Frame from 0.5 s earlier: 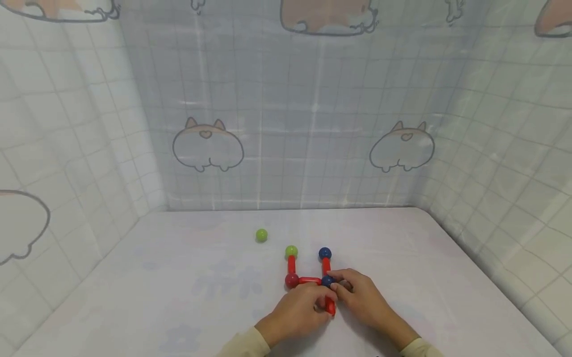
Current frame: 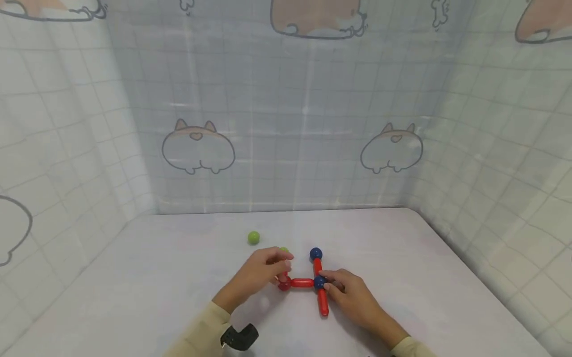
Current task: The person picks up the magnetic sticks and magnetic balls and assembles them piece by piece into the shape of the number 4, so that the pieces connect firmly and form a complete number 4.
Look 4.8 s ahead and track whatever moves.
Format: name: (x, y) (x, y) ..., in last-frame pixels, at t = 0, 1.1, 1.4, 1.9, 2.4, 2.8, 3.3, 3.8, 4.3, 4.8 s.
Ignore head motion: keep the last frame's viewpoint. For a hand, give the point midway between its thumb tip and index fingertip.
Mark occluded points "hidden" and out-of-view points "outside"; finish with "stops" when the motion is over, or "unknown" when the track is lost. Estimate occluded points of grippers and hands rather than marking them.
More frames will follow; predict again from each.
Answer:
green magnetic ball: (254, 238) (254, 238) (253, 235) (253, 237) (250, 235) (249, 236) (249, 235) (255, 237) (261, 247) (266, 258)
left hand: (284, 265) (243, 234) (245, 237) (244, 238) (242, 236) (242, 238) (241, 236) (246, 237) (253, 245) (260, 257)

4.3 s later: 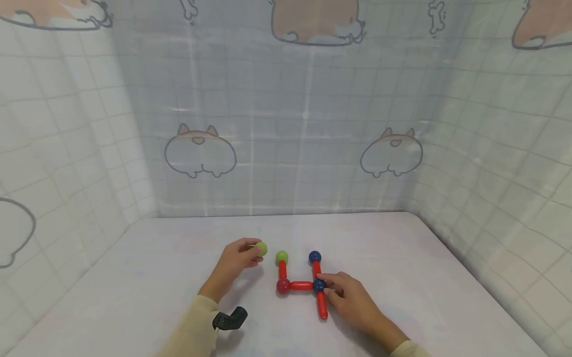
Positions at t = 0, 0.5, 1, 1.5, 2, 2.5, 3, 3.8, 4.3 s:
green magnetic ball: (261, 249) (265, 260) (281, 273) (292, 282) (315, 311) (318, 321) (322, 325) (323, 326) (327, 327)
left hand: (253, 247) (259, 258) (274, 272) (287, 283) (309, 313) (313, 325) (319, 332) stops

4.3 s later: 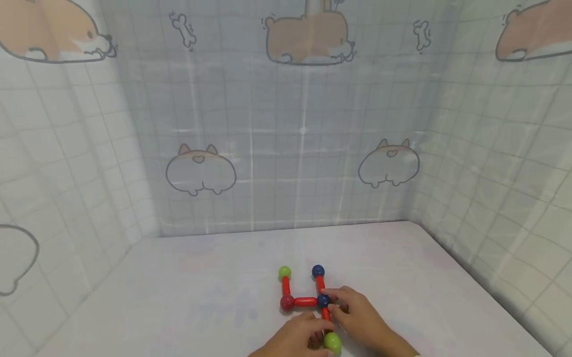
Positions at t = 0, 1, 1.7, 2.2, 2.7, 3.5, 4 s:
left hand: (327, 347) (327, 346) (325, 347) (324, 343) (309, 324) (267, 289) (259, 288)

